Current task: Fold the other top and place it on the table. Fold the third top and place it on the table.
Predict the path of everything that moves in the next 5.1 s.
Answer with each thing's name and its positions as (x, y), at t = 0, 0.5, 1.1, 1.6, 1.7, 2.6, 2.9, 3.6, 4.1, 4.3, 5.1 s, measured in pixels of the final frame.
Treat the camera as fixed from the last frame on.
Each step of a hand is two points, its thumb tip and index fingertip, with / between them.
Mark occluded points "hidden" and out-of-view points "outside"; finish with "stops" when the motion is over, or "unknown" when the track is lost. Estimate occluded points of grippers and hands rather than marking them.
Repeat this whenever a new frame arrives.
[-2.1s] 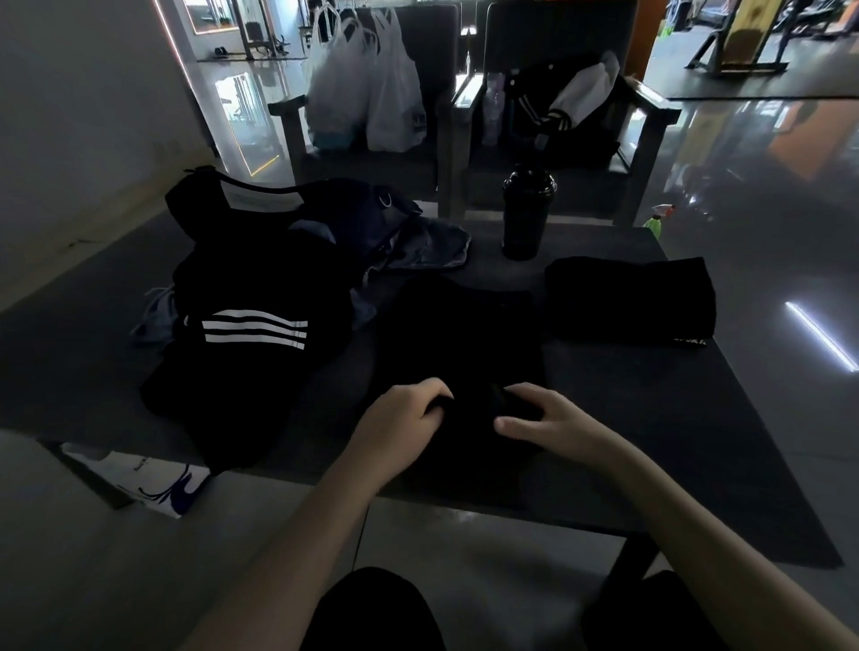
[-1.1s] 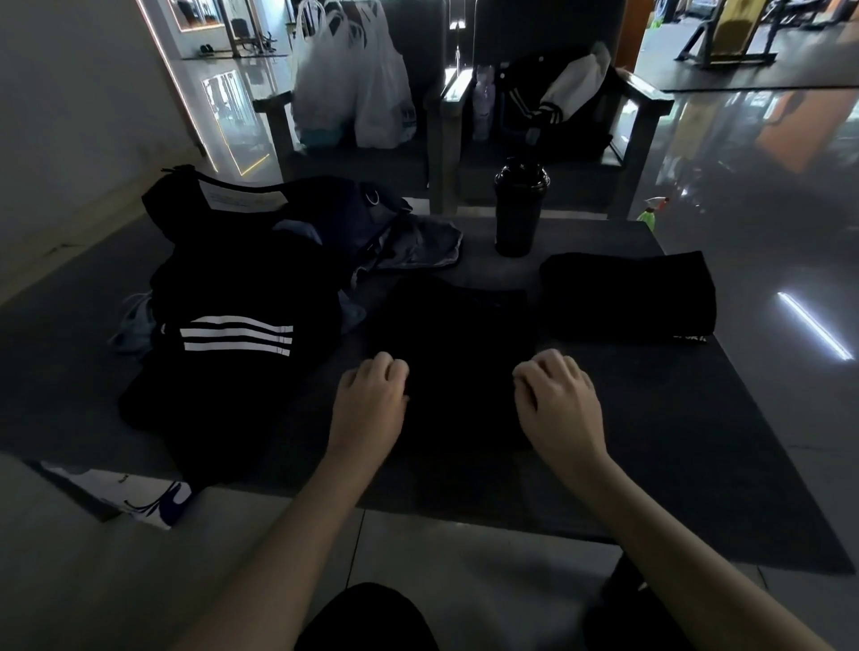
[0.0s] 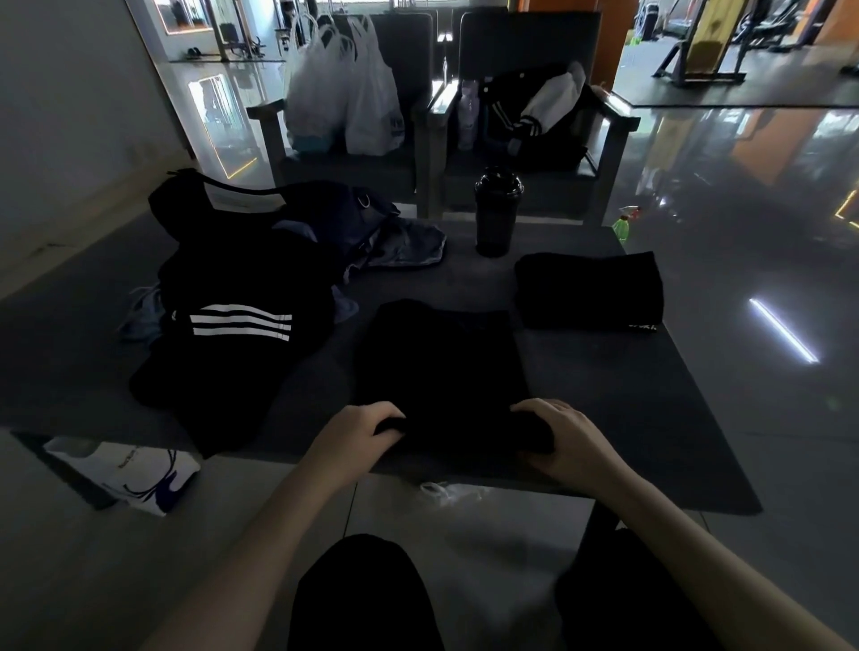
plain black top: (443, 380) (449, 372) (454, 351) (464, 354) (463, 354) (461, 363) (460, 370) (586, 271) (596, 272) (596, 261) (596, 282)
left hand: (403, 430)/(411, 419) (388, 413)/(398, 382) (401, 317)/(391, 303) (413, 306)/(407, 307) (412, 308)/(403, 308) (430, 347)/(379, 323) (424, 356)/(393, 355) (518, 242)/(500, 230) (540, 247)/(516, 232) (540, 232)/(514, 220) (577, 263)/(567, 253)
right hand: (522, 451)/(511, 406) (515, 388)/(516, 385) (531, 330)/(523, 337) (530, 333)/(533, 356) (532, 335)/(539, 354) (500, 350)/(540, 334) (498, 358)/(509, 352) (646, 250)/(649, 244) (646, 252)/(661, 244) (648, 234)/(662, 225) (626, 263)/(626, 250)

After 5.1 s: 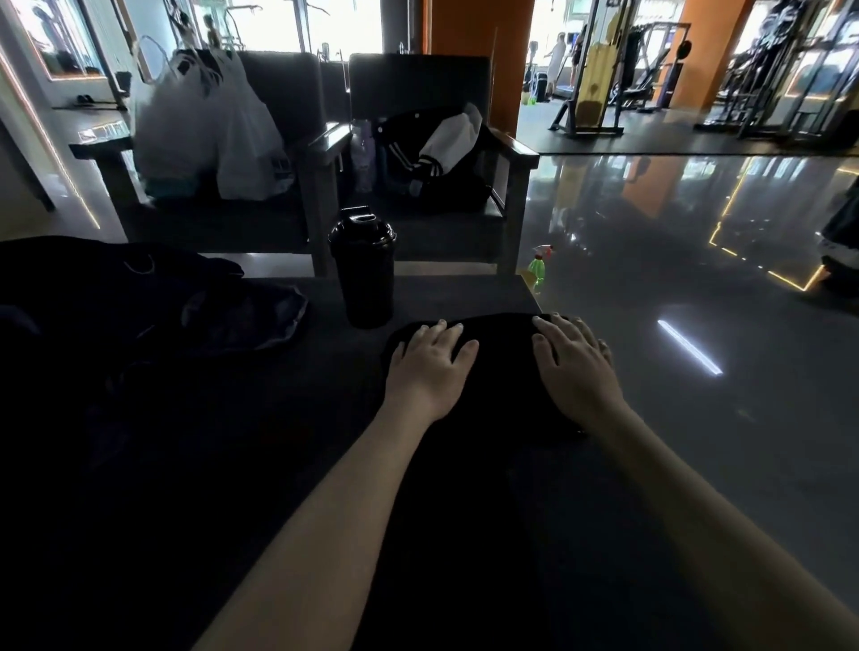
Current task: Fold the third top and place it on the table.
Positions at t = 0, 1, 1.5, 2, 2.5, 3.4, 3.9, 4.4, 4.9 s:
plain black top: (499, 365) (479, 365) stops
black garment with white stripes: (67, 477) (67, 477) (48, 460) (150, 503) (268, 526) (292, 542) (308, 539) (314, 551) (335, 536)
left hand: (472, 339)/(460, 321) outside outside outside outside outside/(264, 635) (90, 630)/(128, 573) outside outside
right hand: (537, 334)/(536, 313) (159, 615)/(179, 549) (159, 610)/(173, 582) (161, 593)/(161, 629) (390, 575)/(371, 584) (288, 584)/(289, 568) (201, 496)/(262, 493) (274, 513)/(315, 487) (329, 436)/(319, 439)

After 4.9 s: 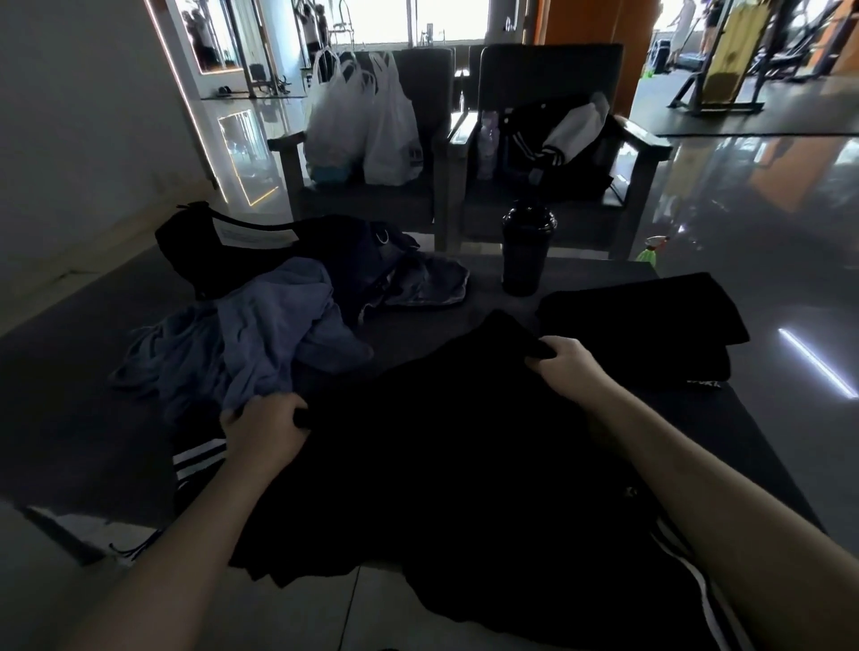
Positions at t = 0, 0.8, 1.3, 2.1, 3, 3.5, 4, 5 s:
black garment with white stripes: (450, 470) (534, 410) (582, 432) (584, 447) (553, 447) (558, 450) (533, 466) (540, 541)
left hand: (297, 420)/(297, 435) (393, 283)/(394, 287) (537, 433)/(502, 410) (479, 417)/(467, 421) (424, 394)/(415, 383) (442, 444)/(420, 427) (388, 540)/(422, 487) (274, 565)/(313, 570)
right hand: (525, 360)/(520, 361) (701, 271)/(704, 297) (689, 317)/(721, 317) (736, 431)/(721, 415) (749, 464)/(748, 463) (757, 485)/(765, 482) (767, 548)/(781, 547) (816, 648)/outside

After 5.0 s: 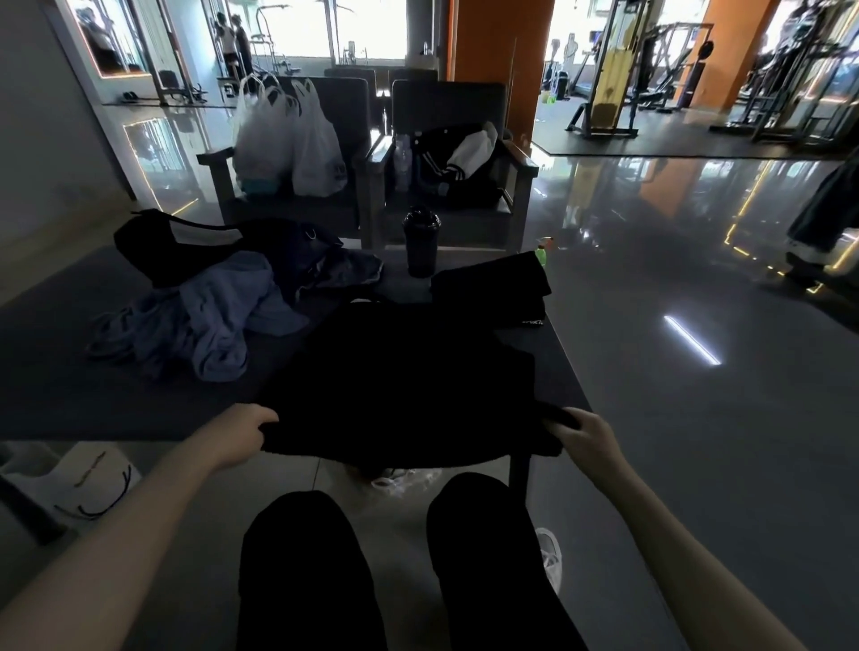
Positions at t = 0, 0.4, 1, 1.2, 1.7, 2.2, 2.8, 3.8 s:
black garment with white stripes: (409, 389) (412, 389) (428, 371) (433, 373) (435, 392) (412, 402) (413, 394) (412, 387)
left hand: (249, 434)/(275, 439) (283, 370)/(285, 370) (343, 287)/(336, 286) (356, 281)/(349, 279) (362, 329)/(356, 332) (314, 338)/(309, 350) (315, 323)/(307, 332) (354, 357)/(343, 339)
right hand: (547, 424)/(550, 438) (570, 387)/(562, 388) (554, 354)/(550, 361) (555, 355)/(554, 362) (556, 356)/(560, 361) (543, 347)/(550, 355) (535, 348)/(546, 358) (474, 358)/(483, 343)

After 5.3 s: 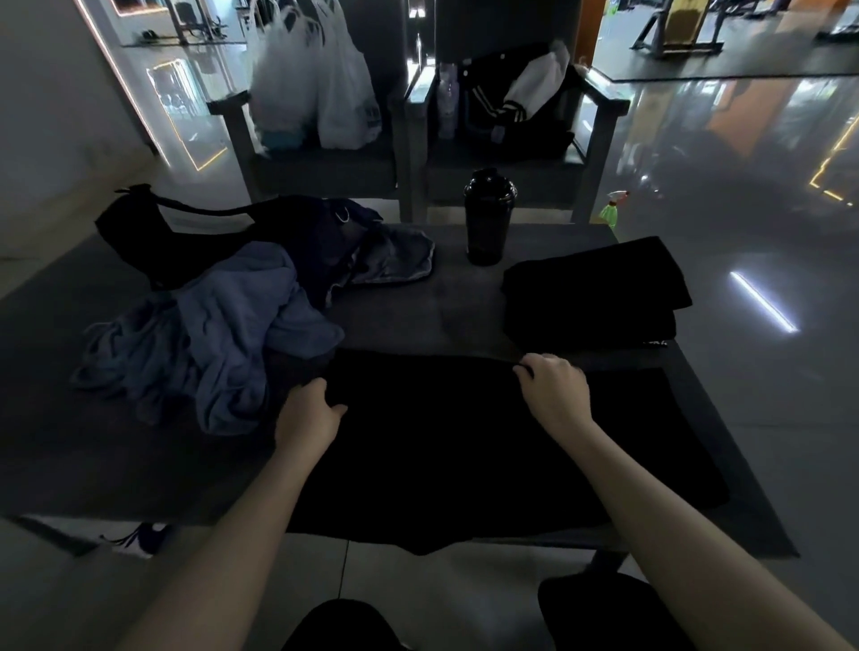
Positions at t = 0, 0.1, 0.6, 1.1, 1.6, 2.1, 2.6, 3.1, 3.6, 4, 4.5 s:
black garment with white stripes: (483, 446) (485, 446) (494, 449) (498, 443) (500, 441) (473, 445) (470, 412) (473, 421) (479, 422) stops
left hand: (343, 403)/(327, 408) (339, 403)/(326, 409) (335, 390)/(329, 361) (348, 402)/(319, 390) (315, 411)/(298, 415) (286, 440)/(278, 440) (307, 479)/(288, 465) (285, 486)/(273, 448) (278, 428)/(298, 388) (346, 475)/(331, 440) (322, 454)/(320, 441)
right hand: (518, 363)/(525, 370) (517, 363)/(522, 368) (369, 378)/(377, 352) (385, 350)/(383, 344) (414, 422)/(423, 391) (447, 456)/(462, 411) (458, 432)/(467, 390) (414, 555)/(417, 476) (417, 441)/(430, 457) (414, 433)/(432, 416) (440, 423)/(463, 451)

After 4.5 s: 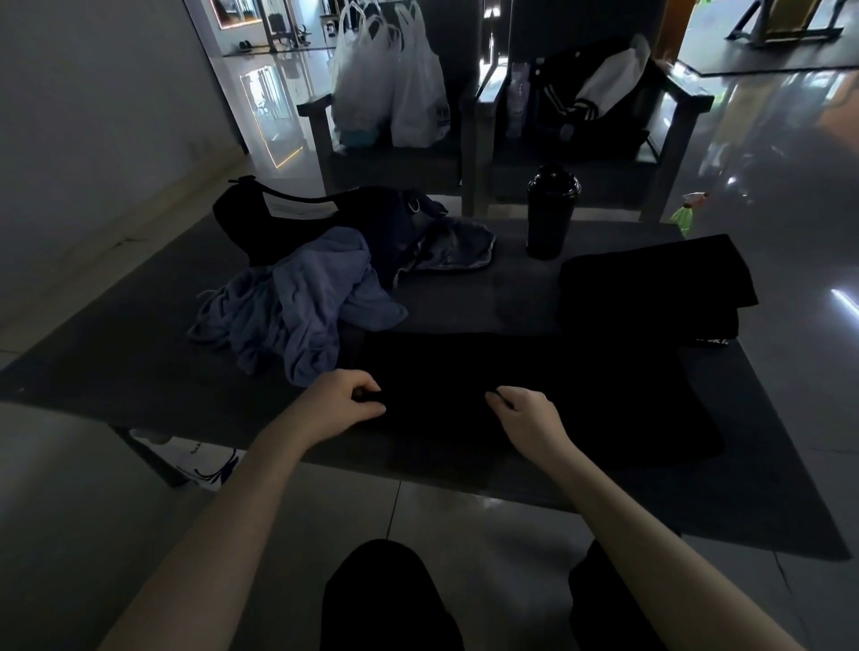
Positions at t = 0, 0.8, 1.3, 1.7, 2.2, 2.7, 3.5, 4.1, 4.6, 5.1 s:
black garment with white stripes: (530, 396) (523, 401) (519, 408) (524, 406) (521, 402) (511, 405) (508, 417) (506, 418) (506, 419) (467, 418)
left hand: (387, 407)/(385, 396) (377, 471)/(373, 463) (359, 433)/(367, 437) (363, 368)/(356, 343) (423, 426)/(412, 397) (457, 426)/(441, 399) (498, 421)/(487, 392) (495, 423)/(488, 394) (506, 428)/(493, 399) (477, 413)/(464, 388)
right hand: (491, 394)/(510, 420) (478, 433)/(483, 438) (471, 460)/(477, 434) (485, 418)/(502, 443) (488, 407)/(500, 422) (517, 421)/(533, 384) (653, 414)/(680, 425) (661, 429)/(668, 425) (677, 387)/(689, 354) (528, 457)/(547, 377)

